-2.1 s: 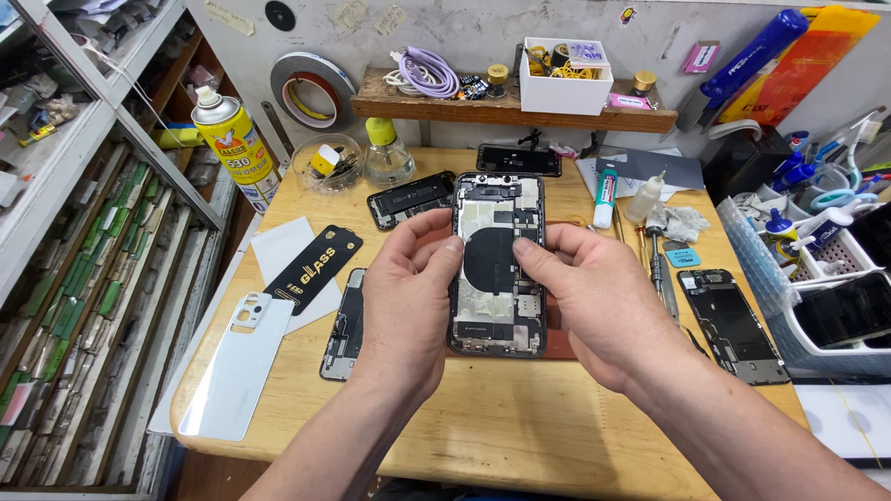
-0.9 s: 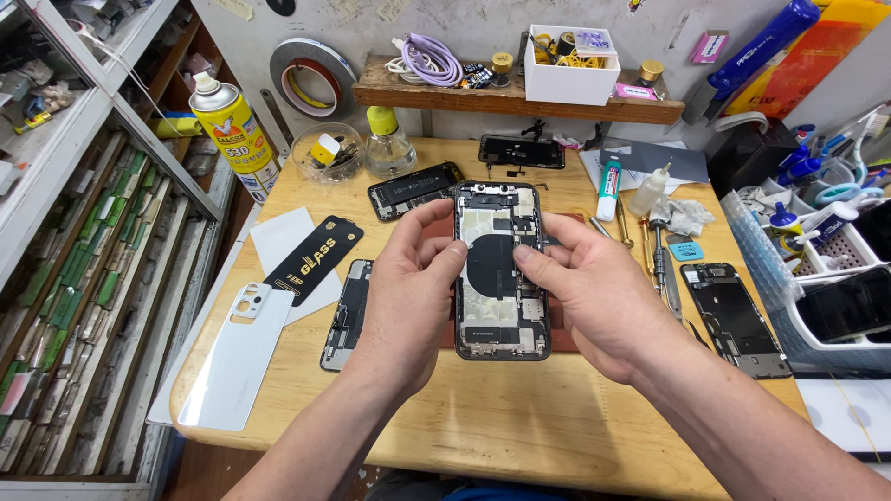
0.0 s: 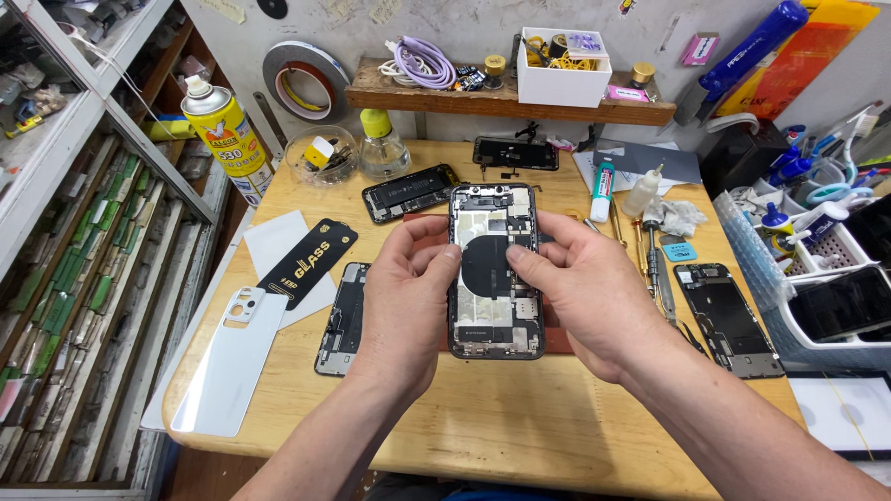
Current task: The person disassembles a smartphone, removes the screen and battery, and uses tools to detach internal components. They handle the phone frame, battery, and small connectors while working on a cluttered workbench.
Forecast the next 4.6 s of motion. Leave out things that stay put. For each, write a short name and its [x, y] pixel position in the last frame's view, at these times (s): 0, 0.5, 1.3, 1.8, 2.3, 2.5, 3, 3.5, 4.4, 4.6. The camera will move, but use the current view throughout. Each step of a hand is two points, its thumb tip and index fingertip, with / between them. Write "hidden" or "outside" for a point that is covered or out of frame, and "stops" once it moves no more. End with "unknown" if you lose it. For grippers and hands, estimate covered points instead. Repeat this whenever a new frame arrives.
opened smartphone frame with exposed charging coil: [496, 271] [497, 267] [497, 257] [499, 251] [500, 255] [495, 267] [489, 288] [496, 299] [492, 301] [496, 295]
left hand: [455, 246]/[452, 224] [455, 242]/[455, 231] [459, 250]/[455, 221] [463, 249]/[457, 210] [468, 252]/[462, 212] [456, 264]/[443, 231] [465, 280]/[474, 272] [472, 285]/[486, 289] [473, 287]/[482, 286] [475, 286]/[485, 280]
right hand: [513, 249]/[502, 218] [515, 246]/[508, 215] [538, 245]/[538, 206] [539, 238]/[533, 210] [539, 243]/[530, 218] [531, 250]/[524, 224] [519, 260]/[519, 240] [510, 266]/[501, 240] [611, 291]/[612, 277] [615, 291]/[616, 273]

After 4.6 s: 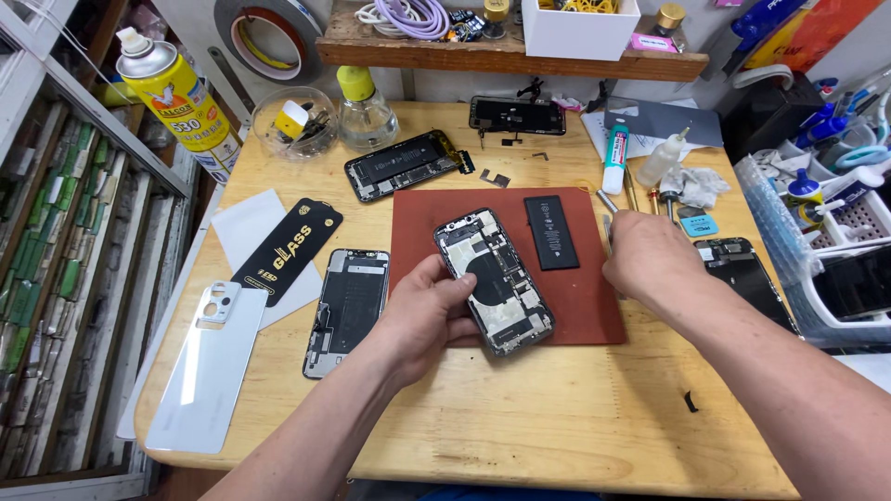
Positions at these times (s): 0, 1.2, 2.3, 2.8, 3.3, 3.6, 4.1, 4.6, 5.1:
flat metal pry tool: [608, 234] [536, 222] [545, 225] [542, 228] [529, 236] [526, 234] [532, 235] [529, 233] [577, 228]
right hand: [623, 267]/[623, 246] [518, 223]/[525, 221] [525, 223]/[534, 223] [522, 226]/[530, 225] [510, 236]/[516, 238] [511, 237]/[517, 240] [512, 236]/[518, 238] [515, 234]/[516, 236] [561, 220]/[561, 218]

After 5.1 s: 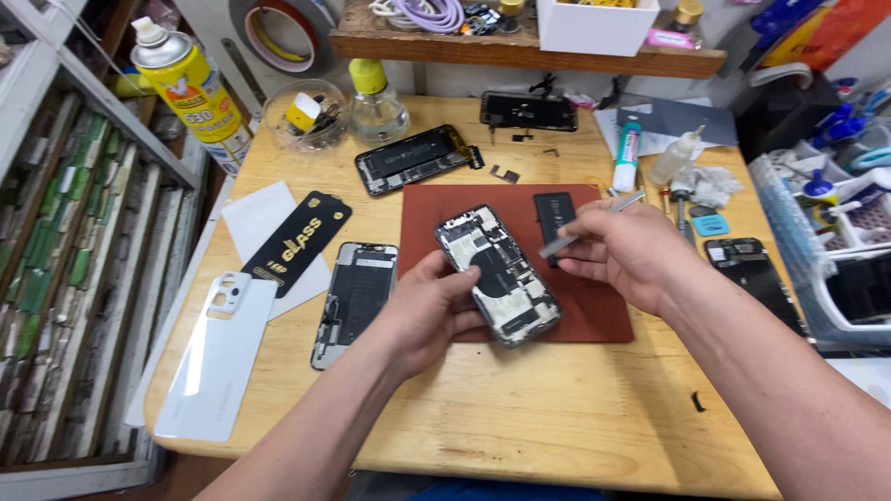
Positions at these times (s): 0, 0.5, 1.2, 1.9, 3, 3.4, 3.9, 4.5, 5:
opened smartphone frame with exposed charging coil: [497, 274] [525, 278] [538, 282] [539, 282] [535, 287] [529, 287] [480, 287] [478, 291] [515, 351]
flat metal pry tool: [592, 225] [592, 186] [611, 182] [611, 190] [595, 197] [597, 196] [600, 258] [611, 275] [611, 275]
left hand: [476, 265]/[483, 252] [484, 259]/[506, 241] [487, 260]/[511, 242] [492, 261]/[516, 242] [524, 270]/[532, 253] [499, 262]/[515, 260] [466, 266]/[462, 260] [464, 267]/[438, 243] [582, 223]/[581, 205]
right hand: [574, 218]/[574, 216] [549, 201]/[536, 201] [565, 198]/[551, 194] [570, 205]/[553, 198] [543, 215]/[550, 217] [554, 201]/[543, 209] [593, 265]/[602, 257] [639, 261]/[646, 258] [575, 245]/[583, 227]

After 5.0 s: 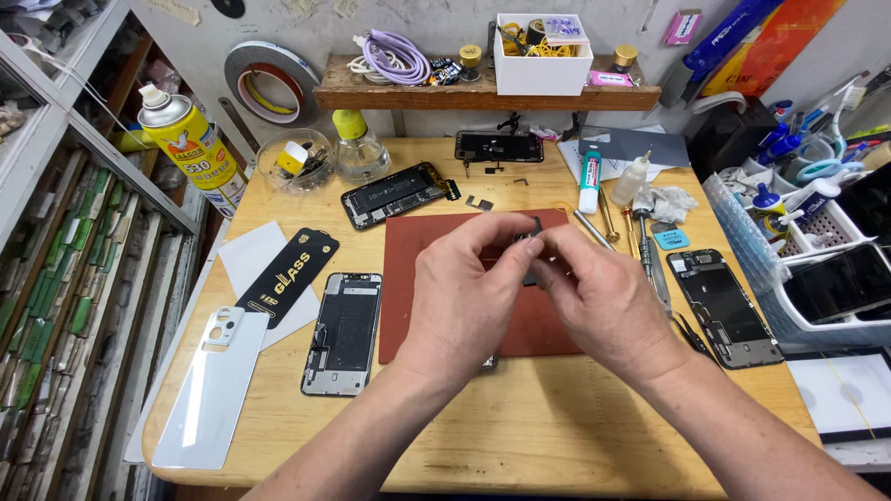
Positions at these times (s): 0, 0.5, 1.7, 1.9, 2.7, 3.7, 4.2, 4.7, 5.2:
opened smartphone frame with exposed charging coil: [487, 362] [487, 362] [458, 316] stops
rose-gold precision screwdriver: [536, 237] [536, 225] [445, 211] [454, 214] [559, 264] stops
gold screwdriver with purple cap: hidden hidden [623, 289] [623, 289] [608, 264] [528, 196] [508, 191] [478, 219] [474, 219]
left hand: [532, 242]/[533, 228] [502, 274]/[512, 247] [419, 300]/[417, 276] [422, 301]/[420, 275] [416, 299]/[416, 274] [494, 252]/[490, 254] [454, 311]/[406, 254] [424, 316]/[411, 261] [433, 319]/[414, 265]
right hand: [534, 263]/[539, 246] [528, 248]/[523, 231] [476, 228]/[481, 189] [485, 229]/[492, 191] [620, 282]/[623, 257] [523, 204]/[498, 216] [502, 198]/[513, 152] [483, 219]/[490, 189] [477, 222]/[484, 193]

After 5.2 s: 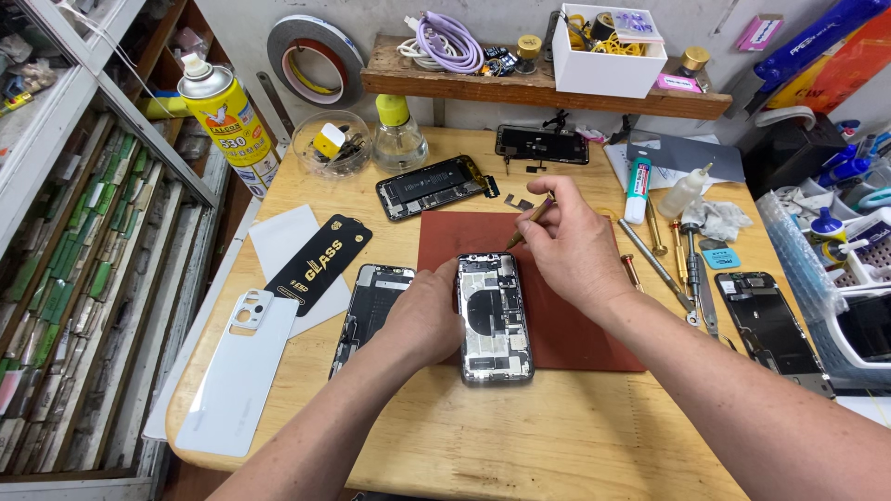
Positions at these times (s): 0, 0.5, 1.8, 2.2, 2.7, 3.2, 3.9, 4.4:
gold screwdriver with purple cap: [532, 221] [493, 212] [502, 220] [538, 214] [541, 200] [586, 229] [678, 299] [677, 320]
left hand: [466, 318]/[449, 260] [481, 316]/[454, 270] [466, 320]/[451, 263] [463, 260]/[452, 239] [454, 236]/[451, 236] [439, 231]/[436, 216] [465, 275]/[454, 258] [450, 292]/[443, 274]
right hand: [523, 222]/[532, 192] [491, 225]/[496, 210] [510, 228]/[491, 213] [535, 215]/[527, 196] [535, 199]/[540, 178] [584, 226]/[585, 219] [680, 304]/[689, 302] [725, 265]/[727, 254]

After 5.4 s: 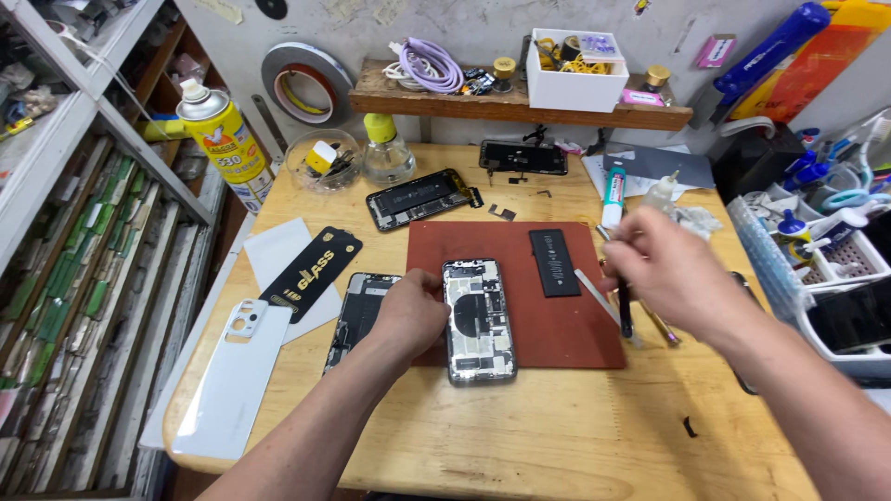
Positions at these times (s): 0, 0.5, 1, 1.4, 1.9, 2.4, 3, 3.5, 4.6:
black tweezers: [624, 295] [511, 278] [511, 280] [508, 286] [626, 312] [615, 285] [510, 259] stops
right hand: [609, 248]/[616, 249] [500, 286]/[501, 281] [499, 289]/[504, 281] [498, 288]/[503, 281] [608, 271]/[616, 269] [603, 252]/[607, 246] [507, 266]/[499, 252] [513, 258]/[502, 252] [516, 267]/[508, 254]

